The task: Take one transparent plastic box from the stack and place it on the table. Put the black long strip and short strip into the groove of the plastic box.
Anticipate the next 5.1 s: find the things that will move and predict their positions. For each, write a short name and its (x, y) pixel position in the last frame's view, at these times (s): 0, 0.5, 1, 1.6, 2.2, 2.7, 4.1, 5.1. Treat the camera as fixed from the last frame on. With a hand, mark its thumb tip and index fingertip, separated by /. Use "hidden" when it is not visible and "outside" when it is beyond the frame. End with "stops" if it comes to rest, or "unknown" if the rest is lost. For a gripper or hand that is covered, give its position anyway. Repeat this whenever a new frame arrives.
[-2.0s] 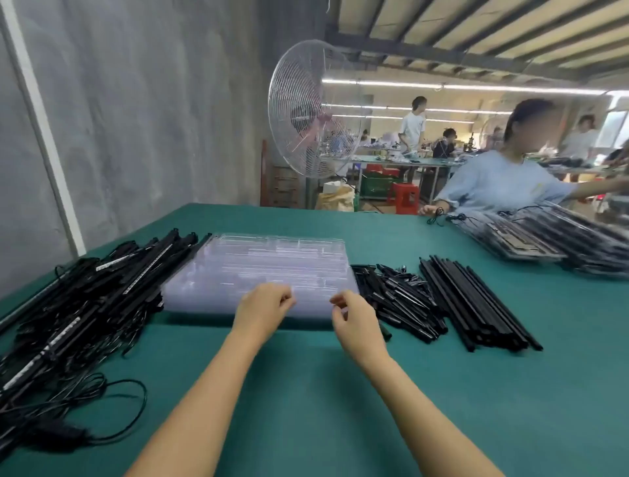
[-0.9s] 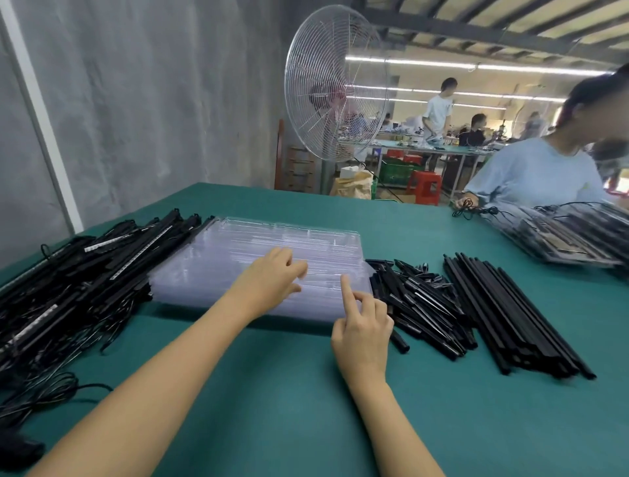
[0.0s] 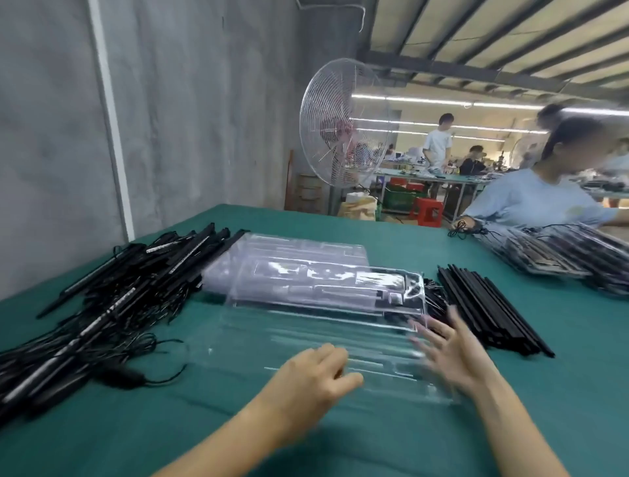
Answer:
transparent plastic clamshell box: (324, 329) (317, 386) (318, 376) (318, 379) (329, 384) (329, 384) (318, 379) (335, 347)
long black rod: hidden hidden hidden (487, 310) (427, 320) (320, 343) (326, 378) (336, 343)
left hand: (314, 407)/(349, 400) (237, 330)/(244, 339) (232, 326)/(232, 326) (230, 325)/(232, 321) (341, 319)/(335, 291) (262, 294)/(265, 298) (243, 350)/(225, 330) (249, 325)/(239, 286)
right hand: (442, 310)/(418, 319) (424, 355)/(430, 354) (489, 322)/(499, 319) (494, 326)/(499, 330) (380, 237)/(373, 220) (351, 321)/(346, 302) (417, 376)/(444, 375) (424, 356)/(442, 321)

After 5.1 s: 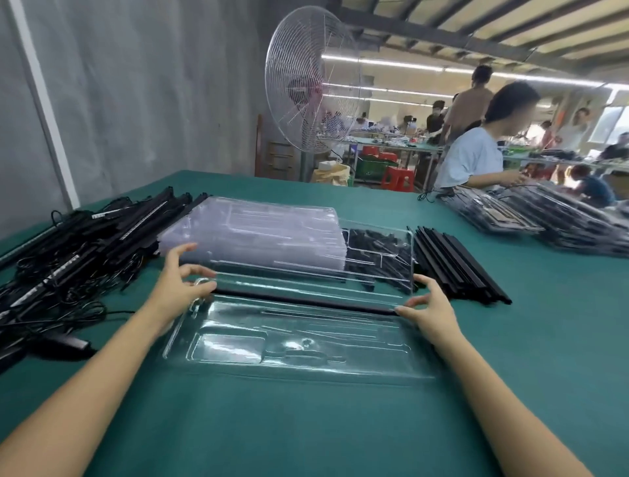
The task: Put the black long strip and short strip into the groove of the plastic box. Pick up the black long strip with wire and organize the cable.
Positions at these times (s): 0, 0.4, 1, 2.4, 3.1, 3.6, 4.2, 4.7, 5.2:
black folding LED strip with cable: hidden hidden hidden hidden hidden (124, 220) (136, 201) (201, 95) (352, 158)
left hand: (213, 288)/(200, 248) (205, 295)/(199, 278) (211, 295)/(195, 277) (191, 272)/(193, 256) (138, 271)/(118, 260) (133, 217)/(129, 224) (136, 205)/(127, 213) (197, 115)/(197, 120) (277, 209)/(276, 191)
right hand: (393, 309)/(411, 275) (415, 292)/(409, 285) (413, 287)/(414, 289) (388, 305)/(391, 295) (394, 308)/(392, 294) (399, 321)/(388, 307) (398, 321)/(381, 297) (332, 241)/(327, 241) (339, 125)/(324, 123)

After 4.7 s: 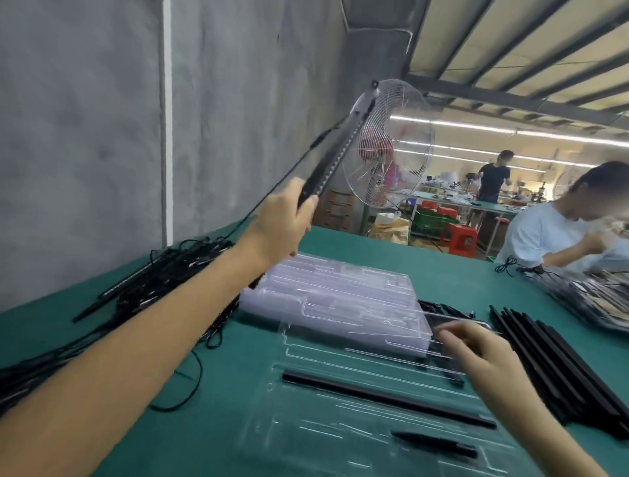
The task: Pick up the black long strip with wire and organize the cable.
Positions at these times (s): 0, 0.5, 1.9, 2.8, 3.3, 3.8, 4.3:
black folding LED strip with cable: (319, 177) (473, 253) outside (328, 303) (320, 290) (337, 322) (341, 331)
black folding LED strip with cable: hidden hidden (124, 353) (182, 409) (181, 415) (187, 410) (193, 405)
left hand: (313, 194)/(310, 197) (393, 305)/(387, 280) (237, 349)/(241, 343) (287, 257)/(300, 254) (285, 301)/(290, 281) (291, 323)/(279, 312) (279, 320)/(283, 319)
right hand: (436, 337)/(429, 336) (458, 216)/(444, 214) outside (291, 279)/(296, 286) (285, 266)/(294, 290) (310, 297)/(316, 301) (315, 312)/(325, 314)

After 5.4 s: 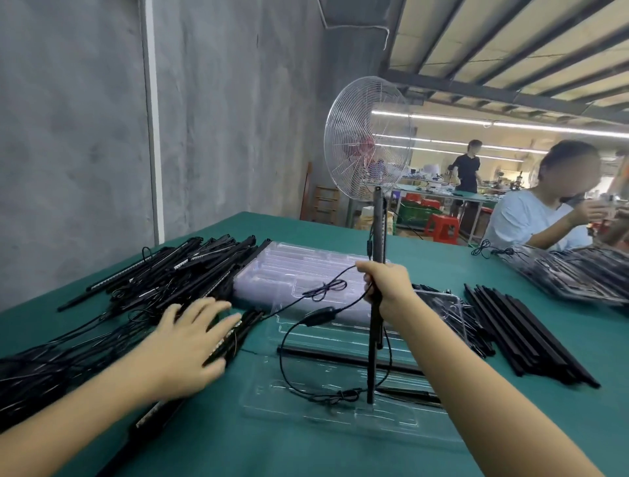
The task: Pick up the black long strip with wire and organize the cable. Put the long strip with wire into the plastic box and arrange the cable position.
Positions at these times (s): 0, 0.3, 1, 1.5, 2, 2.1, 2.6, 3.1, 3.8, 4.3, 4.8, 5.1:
black folding LED strip with cable: (377, 290) (409, 233) (488, 201) (436, 325) (523, 237) (497, 289) (459, 337) (424, 341) (422, 326) (407, 306) (402, 307) (379, 287)
black folding LED strip with cable: (192, 374) (208, 361) (191, 336) (183, 343) stops
left hand: (231, 350)/(243, 309) (232, 408)/(242, 385) (172, 339)/(185, 338) (325, 306)/(300, 287) (321, 351)/(311, 336) (321, 344)/(310, 335) (306, 321)/(302, 314) (379, 319)/(372, 310) (370, 300)/(376, 289) (356, 279)/(355, 274) (354, 282)/(351, 275) (328, 265)/(328, 261)
right hand: (354, 267)/(361, 270) (391, 203)/(395, 207) (461, 193)/(464, 204) (412, 328)/(414, 330) (524, 232)/(529, 233) (477, 276)/(483, 275) (421, 332)/(441, 335) (387, 348)/(403, 332) (425, 324)/(435, 338) (406, 305)/(413, 302) (396, 291)/(399, 298) (413, 307)/(420, 300)

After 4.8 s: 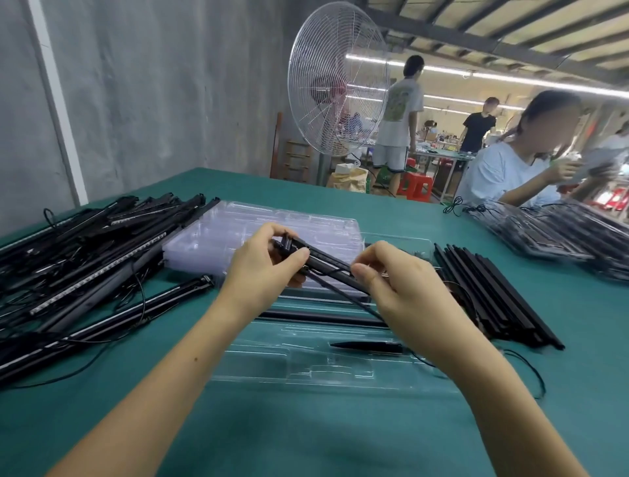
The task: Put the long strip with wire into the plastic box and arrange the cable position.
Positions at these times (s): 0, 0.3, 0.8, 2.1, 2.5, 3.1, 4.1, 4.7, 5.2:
black folding LED strip with cable: (359, 280) (330, 256) (323, 319) (317, 304) (316, 319) (319, 325) (310, 333) stops
left hand: (302, 249)/(297, 240) (268, 229)/(267, 224) (231, 302)/(231, 304) (222, 293)/(228, 293) (230, 298)/(233, 300) (231, 300)/(231, 303) (233, 319)/(242, 319) (232, 322)/(244, 319) (225, 322)/(239, 317)
right hand: (350, 262)/(353, 271) (371, 281)/(381, 271) (419, 329)/(405, 313) (466, 329)/(471, 339) (467, 318)/(471, 333) (446, 348)/(441, 342) (375, 349)/(385, 344) (379, 356)/(388, 357) (381, 360)/(383, 357)

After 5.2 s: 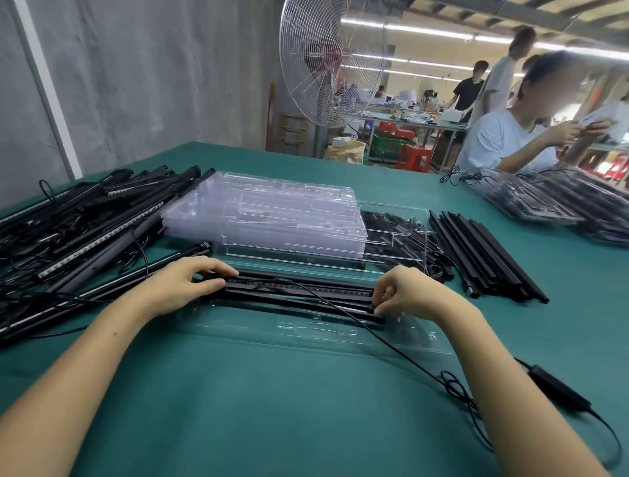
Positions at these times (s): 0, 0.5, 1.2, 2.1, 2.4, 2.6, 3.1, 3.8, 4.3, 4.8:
black folding LED strip with cable: (305, 293) (307, 294) (308, 294) (303, 295) (303, 295) (309, 297) (318, 298) stops
left hand: (226, 282)/(239, 276) (227, 278)/(240, 270) (234, 284)/(239, 274) (241, 281)/(244, 275) (243, 281)/(245, 273) (244, 281)/(246, 272) (246, 281)/(254, 273) (250, 276)/(257, 273) (250, 276)/(257, 269) (256, 282)/(255, 272)
right hand: (375, 314)/(377, 310) (389, 310)/(389, 305) (371, 303)/(379, 303) (346, 312)/(352, 312) (344, 313)/(352, 308) (361, 291)/(367, 292) (411, 285)/(411, 290) (398, 300)/(410, 301) (373, 292)/(375, 295) (376, 293)/(373, 296)

